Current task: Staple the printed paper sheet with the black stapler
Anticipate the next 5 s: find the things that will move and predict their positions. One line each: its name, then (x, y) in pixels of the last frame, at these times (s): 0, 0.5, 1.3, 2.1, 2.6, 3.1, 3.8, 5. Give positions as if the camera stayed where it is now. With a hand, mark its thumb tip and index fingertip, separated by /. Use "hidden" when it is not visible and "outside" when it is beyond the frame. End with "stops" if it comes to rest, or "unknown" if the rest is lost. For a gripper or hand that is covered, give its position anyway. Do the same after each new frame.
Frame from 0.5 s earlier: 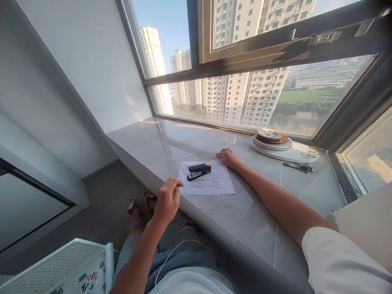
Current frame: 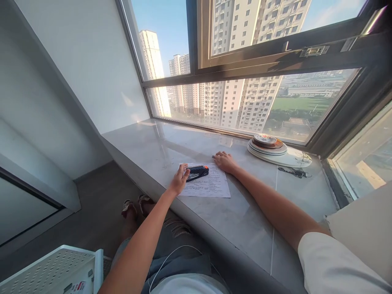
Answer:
small strip of staples: hidden (191, 153) (181, 151) stops
left hand: (189, 169)/(189, 166) (187, 168)/(190, 171) (184, 167)/(188, 170) (181, 175)/(188, 170) (181, 176)/(188, 171) (183, 168)/(187, 169) (175, 162)/(183, 166) (192, 168)/(193, 167)
right hand: (214, 160)/(212, 159) (194, 158)/(192, 157) (195, 175)/(193, 168) (195, 172)/(192, 168) (195, 173)/(191, 165) (207, 162)/(202, 162) (199, 173)/(195, 166) (193, 174)/(188, 162)

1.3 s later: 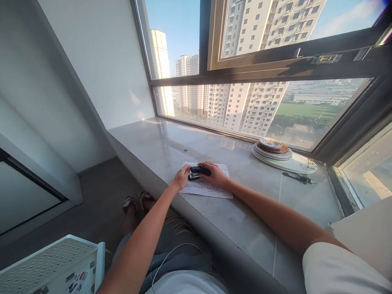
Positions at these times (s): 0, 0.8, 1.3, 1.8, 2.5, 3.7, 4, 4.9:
left hand: (189, 166)/(193, 170) (185, 174)/(193, 169) (185, 175)/(192, 170) (187, 167)/(191, 168) (180, 160)/(188, 165) (197, 167)/(198, 166) (200, 171)/(199, 168) (187, 174)/(188, 170)
right hand: (199, 174)/(197, 167) (199, 172)/(197, 167) (199, 172)/(196, 165) (212, 163)/(207, 162) (203, 173)/(199, 166) (198, 173)/(194, 161) (201, 175)/(193, 172) (226, 158)/(223, 156)

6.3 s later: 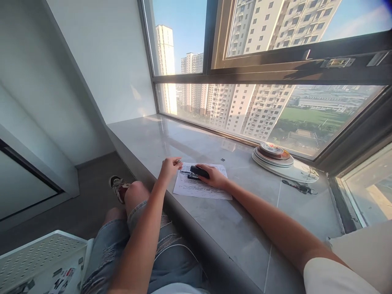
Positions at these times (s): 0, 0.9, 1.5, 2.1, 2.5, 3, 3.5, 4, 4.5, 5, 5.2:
black stapler with orange tip: (198, 173) (199, 172) (199, 172) (198, 172) (200, 170) (200, 171) (200, 172) (200, 174) (202, 170) (221, 158) (219, 160)
printed paper sheet: (202, 182) (202, 182) (202, 182) (202, 182) (202, 182) (202, 182) (202, 182) (202, 182) (202, 182) (188, 179) (186, 177)
small strip of staples: (179, 161) (188, 168) hidden hidden hidden hidden hidden hidden hidden hidden hidden
left hand: (185, 161)/(184, 159) (188, 169)/(190, 167) (187, 172)/(189, 172) (178, 175)/(179, 167) (189, 177)/(190, 163) (187, 174)/(191, 173) (190, 175)/(191, 169) (191, 176)/(189, 172) (185, 173)/(183, 170) (166, 171)/(167, 170) (164, 169)/(163, 163)
right hand: (199, 177)/(195, 166) (199, 176)/(194, 167) (198, 176)/(194, 167) (198, 176)/(194, 166) (199, 174)/(195, 165) (199, 175)/(195, 167) (199, 176)/(195, 168) (198, 178)/(194, 169) (200, 172)/(200, 165) (222, 158)/(221, 153) (222, 164)/(218, 157)

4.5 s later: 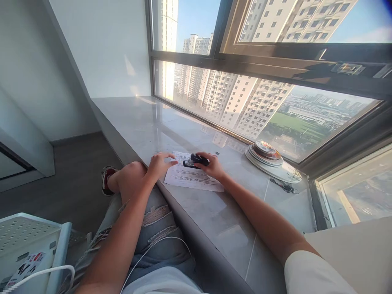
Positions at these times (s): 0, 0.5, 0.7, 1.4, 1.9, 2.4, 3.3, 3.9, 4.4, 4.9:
black stapler with orange tip: (196, 161) (216, 151) (213, 153) (208, 160) (204, 159) (207, 159) (189, 164) (194, 164) (192, 165) (187, 161)
printed paper sheet: (195, 173) (180, 168) (179, 166) (179, 162) (179, 162) (177, 161) (187, 171) (189, 174) stops
left hand: (177, 163)/(176, 158) (157, 158)/(159, 157) (155, 155)/(154, 149) (158, 157)/(160, 150) (160, 159)/(161, 151) (157, 159)/(161, 152) (168, 167)/(173, 164) (169, 156)/(175, 153) (170, 156)/(174, 155) (167, 155)/(172, 154)
right hand: (194, 163)/(194, 155) (216, 152)/(217, 146) (216, 157)/(213, 149) (206, 157)/(204, 158) (203, 154)/(204, 161) (194, 157)/(197, 163) (185, 163)/(184, 157) (203, 148)/(201, 158) (202, 149)/(200, 159) (192, 165)/(184, 162)

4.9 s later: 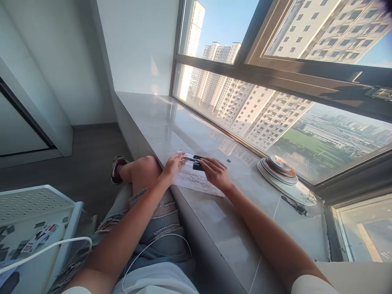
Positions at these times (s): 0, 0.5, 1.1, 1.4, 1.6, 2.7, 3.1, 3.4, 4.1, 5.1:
black stapler with orange tip: (200, 163) (204, 163) (208, 166) (209, 167) (209, 167) (211, 167) stops
left hand: (181, 154)/(186, 154) (179, 156)/(182, 156) (188, 156)/(189, 160) (187, 158)/(189, 160) (185, 159)/(187, 157) (193, 168)/(195, 165) stops
right hand: (204, 168)/(197, 164) (204, 166)/(201, 160) (203, 170)/(207, 169) stops

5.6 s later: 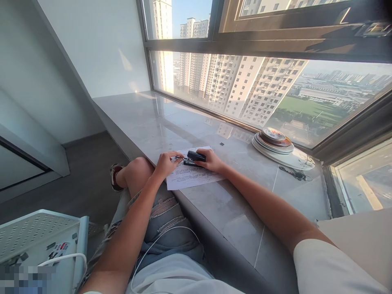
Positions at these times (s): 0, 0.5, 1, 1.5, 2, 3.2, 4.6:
black stapler with orange tip: (195, 158) (195, 158) (194, 158) (205, 165) stops
left hand: (183, 158)/(184, 158) (174, 160)/(177, 158) (186, 165)/(184, 153) (167, 158)/(169, 156) (157, 157)/(163, 156) (177, 142)/(174, 134) (168, 142)/(171, 138)
right hand: (194, 163)/(200, 160) (194, 163)/(201, 160) (192, 163)/(199, 161) (210, 156)/(211, 164) (202, 148)/(210, 142) (202, 154)/(202, 146) (192, 150)/(191, 144)

